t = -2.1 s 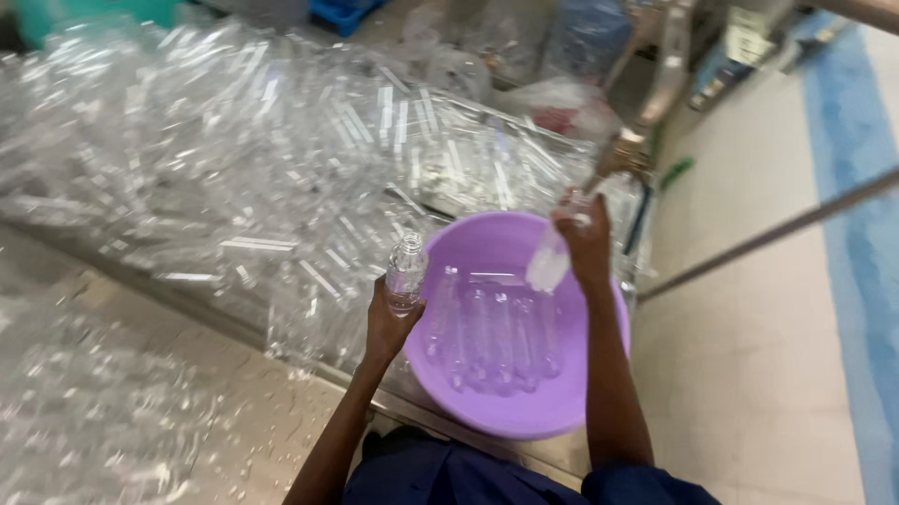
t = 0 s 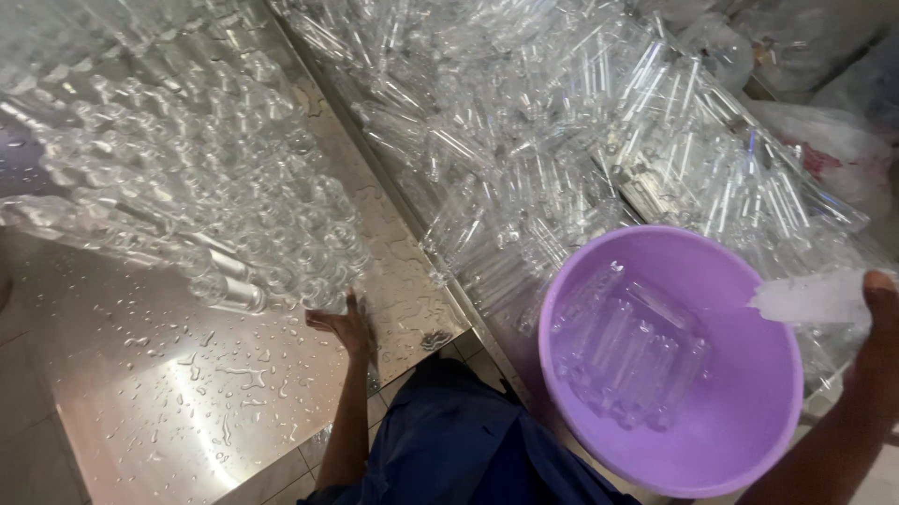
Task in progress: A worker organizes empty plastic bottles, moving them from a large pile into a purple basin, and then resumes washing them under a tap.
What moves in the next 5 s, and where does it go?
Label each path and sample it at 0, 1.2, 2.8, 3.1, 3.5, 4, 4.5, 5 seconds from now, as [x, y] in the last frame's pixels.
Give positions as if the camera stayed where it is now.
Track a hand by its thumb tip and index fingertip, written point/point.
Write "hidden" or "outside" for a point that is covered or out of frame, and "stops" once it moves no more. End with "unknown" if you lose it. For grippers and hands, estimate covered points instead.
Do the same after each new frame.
clear plastic bottle: hidden [834, 303] [364, 278] [341, 292] hidden hidden hidden hidden
clear plastic bottle: hidden outside [806, 301] [803, 299] [830, 304] [843, 316] [813, 300] [814, 307]
clear plastic bottle: [660, 307] [660, 307] [660, 307] [660, 307] [660, 307] [660, 307] [733, 343] [825, 388]
left hand: [351, 289]/[296, 312] [835, 352]/[827, 271] [401, 285]/[348, 271] [373, 289]/[315, 290] [368, 302]/[313, 314] [678, 342]/[673, 278] [790, 352]/[790, 283] [791, 358]/[794, 289]

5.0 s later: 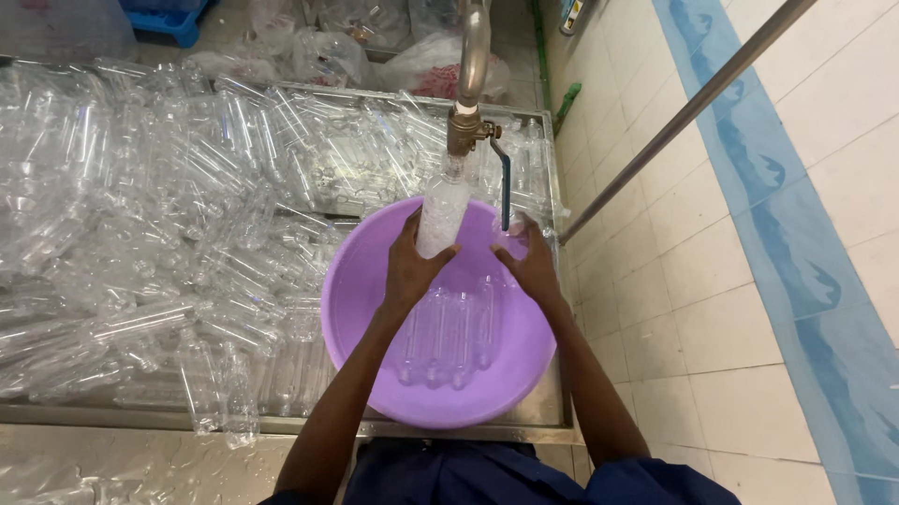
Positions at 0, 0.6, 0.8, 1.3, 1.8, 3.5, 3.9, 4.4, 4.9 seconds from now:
clear plastic bottle: [442, 215] [324, 327] [238, 425] [349, 297] [426, 243] hidden hidden hidden hidden
clear plastic bottle: [511, 241] [454, 216] [444, 215] [471, 234] [491, 253] [469, 210] [459, 201] [440, 219] [391, 241]
clear plastic bottle: [389, 317] [389, 317] [389, 317] [389, 317] [389, 317] [389, 317] [389, 317] [391, 329] [485, 237]
left hand: [462, 257]/[427, 213] [357, 360]/[311, 333] [282, 430]/[225, 426] [376, 335]/[333, 303] [442, 285]/[414, 245] outside [481, 239]/[436, 181] [464, 259]/[425, 213] [426, 279]/[379, 237]
right hand: [489, 257]/[515, 222] [434, 226]/[463, 181] [430, 217]/[453, 179] [444, 240]/[469, 198] [471, 259]/[493, 212] [447, 217]/[473, 178] [439, 229]/[464, 180] [358, 339]/[346, 328] [470, 270]/[498, 219]

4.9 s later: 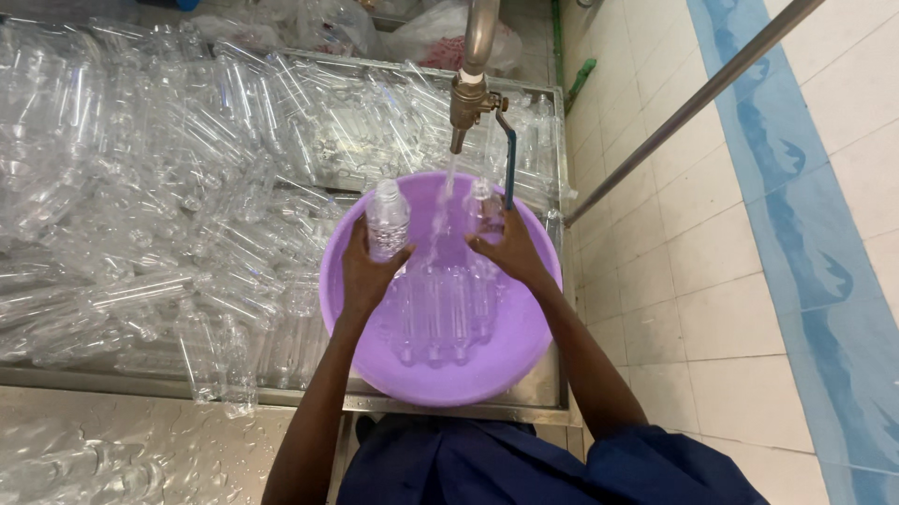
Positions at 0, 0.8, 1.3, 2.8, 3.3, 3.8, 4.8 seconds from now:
clear plastic bottle: [386, 220] outside hidden hidden hidden hidden outside
clear plastic bottle: [483, 219] [465, 179] [456, 195] [444, 184] [435, 196] [354, 265] outside
clear plastic bottle: [482, 302] [482, 302] [482, 302] [684, 134] [483, 178] [456, 198] hidden
left hand: [419, 259]/[373, 215] [200, 487]/outside [325, 364]/[280, 356] [465, 232]/[428, 187] [454, 246]/[422, 204] [380, 308]/[338, 279] outside
right hand: [464, 252]/[495, 201] [434, 198]/[466, 151] [424, 207]/[451, 165] [611, 192]/[589, 149] [467, 221]/[491, 168] [443, 196]/[460, 169] unknown

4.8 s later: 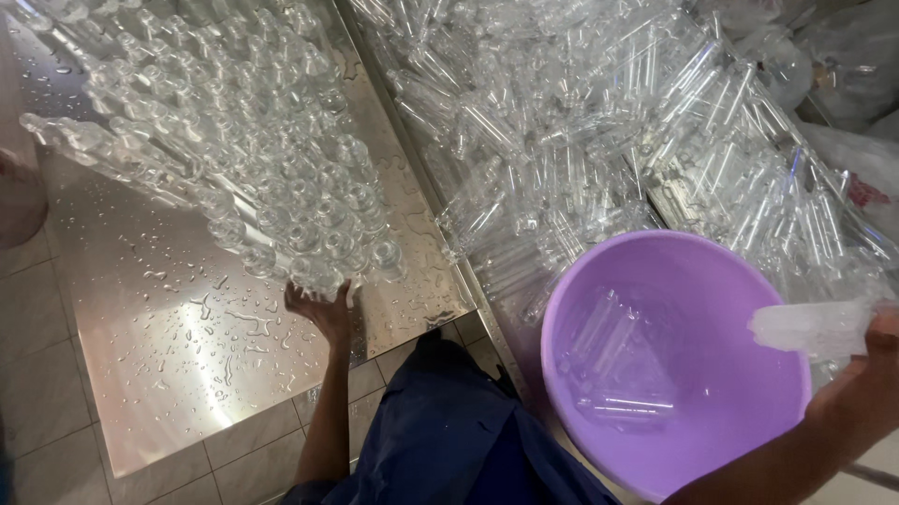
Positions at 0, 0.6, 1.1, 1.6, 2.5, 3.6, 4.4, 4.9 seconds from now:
clear plastic bottle: hidden [844, 319] [867, 326] [844, 324] [444, 300] hidden hidden hidden
clear plastic bottle: [627, 407] [627, 407] [627, 407] [891, 476] [833, 316] stops
clear plastic bottle: [612, 348] [612, 348] [612, 348] [612, 348] [612, 348] [612, 348] [622, 359] [797, 402]
left hand: [352, 280]/[288, 286] [740, 351]/[745, 265] [850, 387]/[855, 312] [821, 377]/[824, 310] [466, 322]/[441, 279] unknown

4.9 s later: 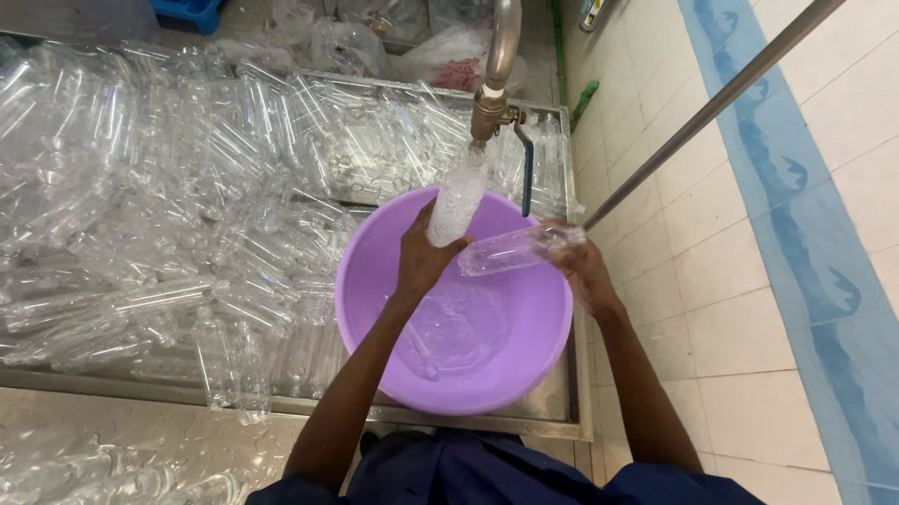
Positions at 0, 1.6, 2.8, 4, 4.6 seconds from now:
clear plastic bottle: [457, 203] outside hidden hidden hidden
clear plastic bottle: [517, 248] [479, 192] [455, 195] [443, 221] [361, 255]
clear plastic bottle: [417, 345] [417, 345] [413, 333] [500, 237] [463, 212]
left hand: [474, 249]/[443, 207] outside [469, 235]/[439, 187] [460, 264]/[431, 219] [392, 293]/[351, 258]
right hand: [548, 267]/[547, 232] [483, 168]/[508, 146] [401, 355]/[380, 354] [476, 248]/[505, 207] [440, 229]/[486, 184]

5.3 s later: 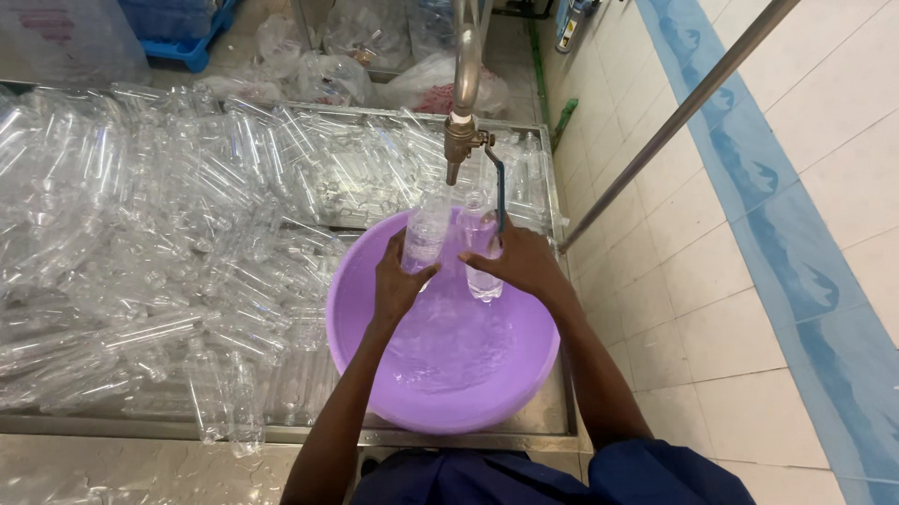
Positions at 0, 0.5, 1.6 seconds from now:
clear plastic bottle: [424, 234] [269, 430] hidden
clear plastic bottle: [480, 252] [456, 219] [440, 225]
left hand: [442, 278]/[411, 235] [311, 423]/[249, 431] [310, 443]/[263, 451]
right hand: [458, 269]/[491, 232] [432, 234]/[485, 190] [421, 238]/[467, 189]

